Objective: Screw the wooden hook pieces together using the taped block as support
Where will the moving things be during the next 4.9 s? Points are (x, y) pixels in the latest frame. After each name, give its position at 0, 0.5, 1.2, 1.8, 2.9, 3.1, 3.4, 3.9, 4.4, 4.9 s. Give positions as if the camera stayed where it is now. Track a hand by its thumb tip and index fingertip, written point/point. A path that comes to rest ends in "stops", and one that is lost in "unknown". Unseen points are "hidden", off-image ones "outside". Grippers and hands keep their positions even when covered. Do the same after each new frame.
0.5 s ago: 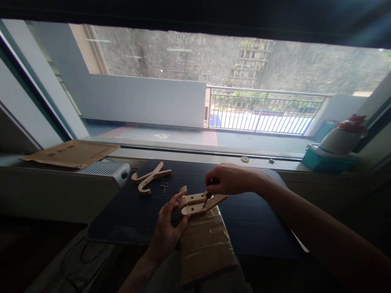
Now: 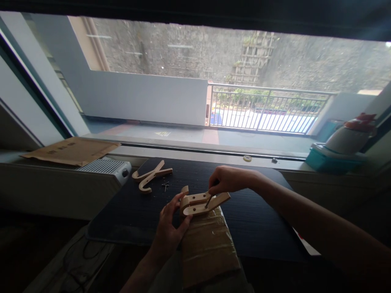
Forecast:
right hand: (211, 195)/(212, 196) (210, 194)/(211, 196) (208, 200)/(206, 199) (208, 192)/(204, 192) (207, 189)/(206, 188) (205, 189)/(206, 187) (210, 186)/(204, 186) (206, 185)/(206, 185) (206, 182)/(206, 183) (210, 186)/(205, 187)

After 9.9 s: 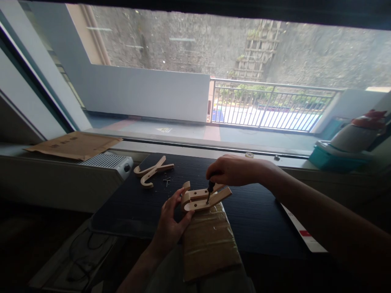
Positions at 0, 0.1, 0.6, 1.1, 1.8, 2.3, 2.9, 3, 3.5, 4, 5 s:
small black-handled screwdriver: (210, 187) (210, 187) (210, 187) (209, 187) (210, 187) (211, 188) (210, 187) (211, 187) (210, 188) (210, 188) (214, 163)
left hand: (190, 210)/(183, 190) (190, 210)/(184, 191) (190, 210)/(183, 191) (191, 211)/(184, 191) (190, 210)/(183, 191) (190, 210)/(183, 191) (190, 210)/(183, 191) (190, 210)/(183, 190) (190, 210)/(183, 190) (190, 210)/(183, 191) (196, 181)/(188, 168)
right hand: (214, 180)/(207, 184) (211, 179)/(209, 182) (214, 181)/(208, 183) (208, 178)/(209, 181) (214, 180)/(211, 183) (214, 179)/(210, 183) (210, 179)/(210, 182) (211, 180)/(208, 182) (213, 181)/(208, 184) (212, 180)/(204, 176) (214, 157)/(209, 148)

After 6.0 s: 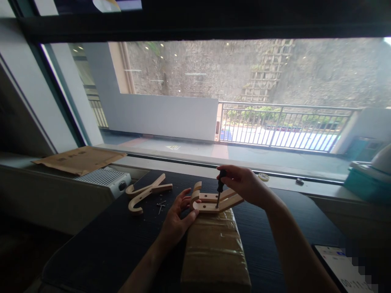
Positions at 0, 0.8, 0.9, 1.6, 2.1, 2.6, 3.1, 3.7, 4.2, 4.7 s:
right hand: (222, 181)/(215, 169) (223, 179)/(214, 168) (222, 180)/(215, 169) (225, 177)/(218, 168) (223, 178)/(219, 170) (223, 179)/(218, 172) (226, 177)/(218, 170) (223, 178)/(219, 171) (227, 176)/(223, 172) (225, 176)/(217, 169)

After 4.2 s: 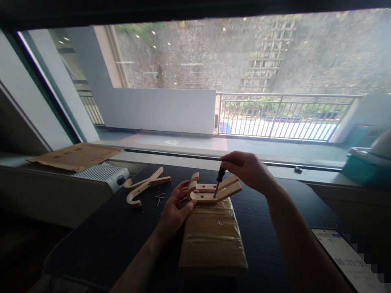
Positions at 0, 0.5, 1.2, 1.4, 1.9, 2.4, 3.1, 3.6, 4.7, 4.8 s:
right hand: (222, 165)/(219, 162) (221, 165)/(213, 159) (223, 164)/(215, 158) (222, 165)/(216, 159) (220, 165)/(211, 159) (222, 167)/(218, 160) (221, 168)/(216, 161) (221, 166)/(213, 159) (215, 166)/(211, 161) (217, 166)/(210, 160)

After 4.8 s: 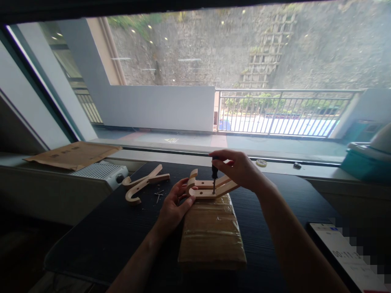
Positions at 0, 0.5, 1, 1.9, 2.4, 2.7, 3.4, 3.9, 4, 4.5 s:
right hand: (215, 162)/(208, 156) (217, 165)/(215, 158) (217, 164)/(215, 159) (220, 165)/(214, 156) (218, 164)/(208, 156) (220, 164)/(213, 156) (216, 164)/(211, 157) (219, 165)/(217, 159) (217, 164)/(217, 158) (219, 165)/(212, 158)

